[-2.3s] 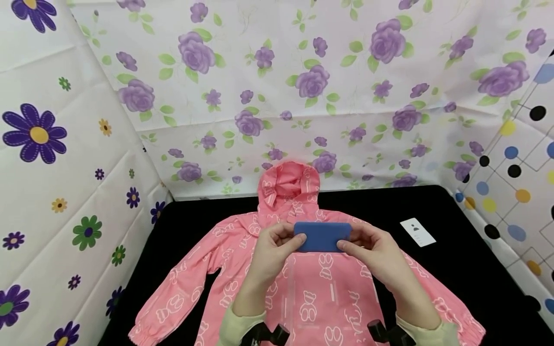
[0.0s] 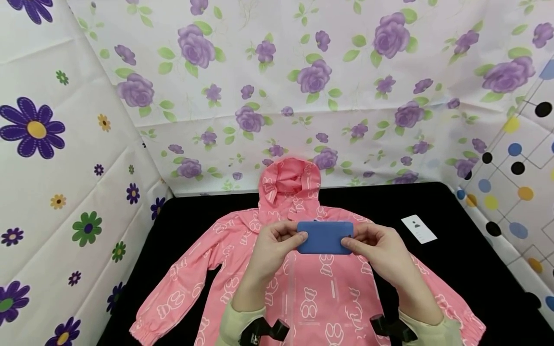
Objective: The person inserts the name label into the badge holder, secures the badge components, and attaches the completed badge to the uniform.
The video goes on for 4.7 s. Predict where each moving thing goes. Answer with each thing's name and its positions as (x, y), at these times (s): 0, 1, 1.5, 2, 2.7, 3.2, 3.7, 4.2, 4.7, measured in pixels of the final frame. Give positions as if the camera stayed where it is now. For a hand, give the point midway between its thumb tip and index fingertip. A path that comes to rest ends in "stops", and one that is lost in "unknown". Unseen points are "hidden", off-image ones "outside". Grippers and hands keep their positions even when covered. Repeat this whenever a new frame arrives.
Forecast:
blue badge holder frame: (325, 237) (321, 238) (318, 237) (313, 234) (305, 228) (293, 234) (285, 249) (289, 254) (290, 251)
blue badge holder back plate: (325, 237) (327, 238) (330, 236) (332, 233) (334, 228) (343, 238) (335, 265) stops
left hand: (302, 232) (301, 234) (298, 230) (292, 226) (285, 220) (276, 225) (268, 239) (273, 245) (274, 243)
right hand: (341, 238) (338, 237) (339, 233) (343, 230) (343, 224) (354, 233) (344, 256) stops

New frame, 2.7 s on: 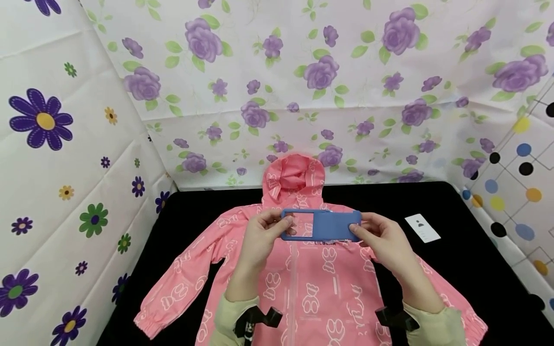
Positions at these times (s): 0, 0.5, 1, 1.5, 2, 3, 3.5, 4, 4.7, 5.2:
blue badge holder frame: (309, 225) (297, 231) (288, 245) (292, 250) (293, 248) (295, 249) (295, 248) (296, 251) stops
blue badge holder back plate: (338, 226) (347, 236) (338, 262) stops
left hand: (288, 217) (280, 221) (272, 235) (276, 241) (277, 239) (280, 240) (279, 240) (280, 242) stops
right hand: (347, 221) (357, 231) (347, 254) (344, 253) (345, 254) (346, 258) (346, 258) (345, 257) (401, 225) (408, 223)

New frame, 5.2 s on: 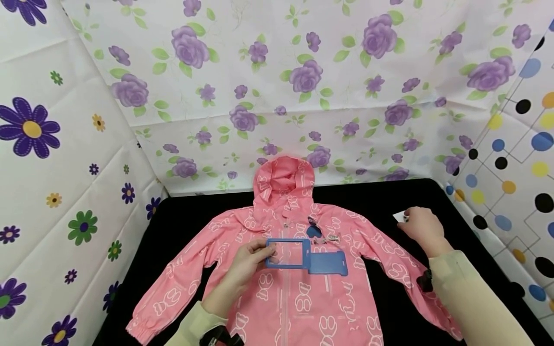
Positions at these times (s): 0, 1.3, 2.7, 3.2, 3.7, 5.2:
blue badge holder frame: (288, 253) (287, 252) (286, 251) (287, 250) (282, 244) (290, 240)
white name label card: (401, 216) (395, 217) (404, 214) (393, 217) (386, 214) (367, 220)
right hand: (396, 220) (392, 224) (399, 211) (388, 205) (385, 206) (367, 210)

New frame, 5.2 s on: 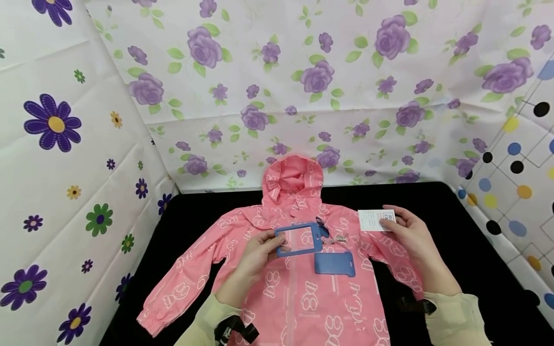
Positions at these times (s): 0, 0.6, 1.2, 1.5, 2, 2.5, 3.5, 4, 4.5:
blue badge holder frame: (298, 239) (303, 238) (306, 237) (308, 238) (312, 238) (313, 238) (312, 240) stops
white name label card: (377, 220) (367, 222) (361, 224) (355, 225) (348, 227) (346, 232) (345, 237) (341, 240) (338, 242)
left hand: (281, 234) (285, 234) (288, 233) (290, 233) (294, 233) stops
right hand: (376, 211) (367, 215) (359, 216) (354, 216) (347, 219) (346, 223) (343, 229) (340, 233) (335, 233)

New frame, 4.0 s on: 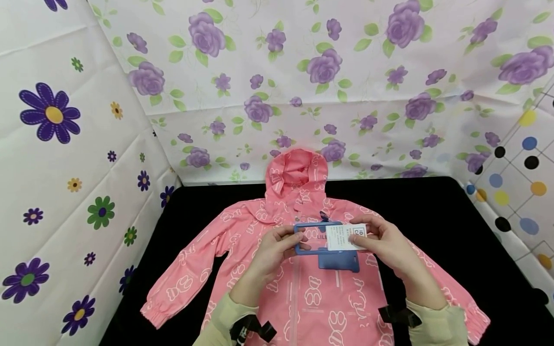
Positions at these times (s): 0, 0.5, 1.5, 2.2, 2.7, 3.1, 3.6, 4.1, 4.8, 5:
white name label card: (346, 236) (343, 238) (338, 242) (333, 244) (332, 243) (329, 240) (328, 242) (325, 244) (315, 236) (311, 234)
left hand: (299, 231) (301, 232) (304, 234) (309, 239) (307, 239) (305, 236) (307, 238) (308, 240) (298, 231) (296, 229)
right hand: (345, 229) (340, 230) (337, 234) (333, 236) (336, 232) (340, 232) (337, 237) (336, 243) (344, 231) (345, 241)

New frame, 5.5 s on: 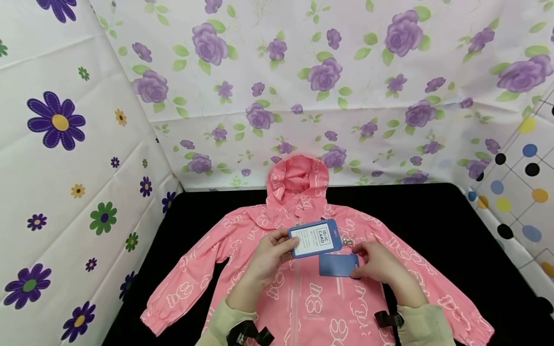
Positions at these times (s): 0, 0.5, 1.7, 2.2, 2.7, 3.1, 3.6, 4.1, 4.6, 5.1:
blue badge holder back plate: (338, 265) (340, 265) (342, 258) (345, 247) (362, 221) (368, 215) (352, 229) (349, 232) stops
right hand: (345, 260) (347, 262) (351, 260) (350, 241) (370, 219) (376, 217) (362, 225) (357, 227) stops

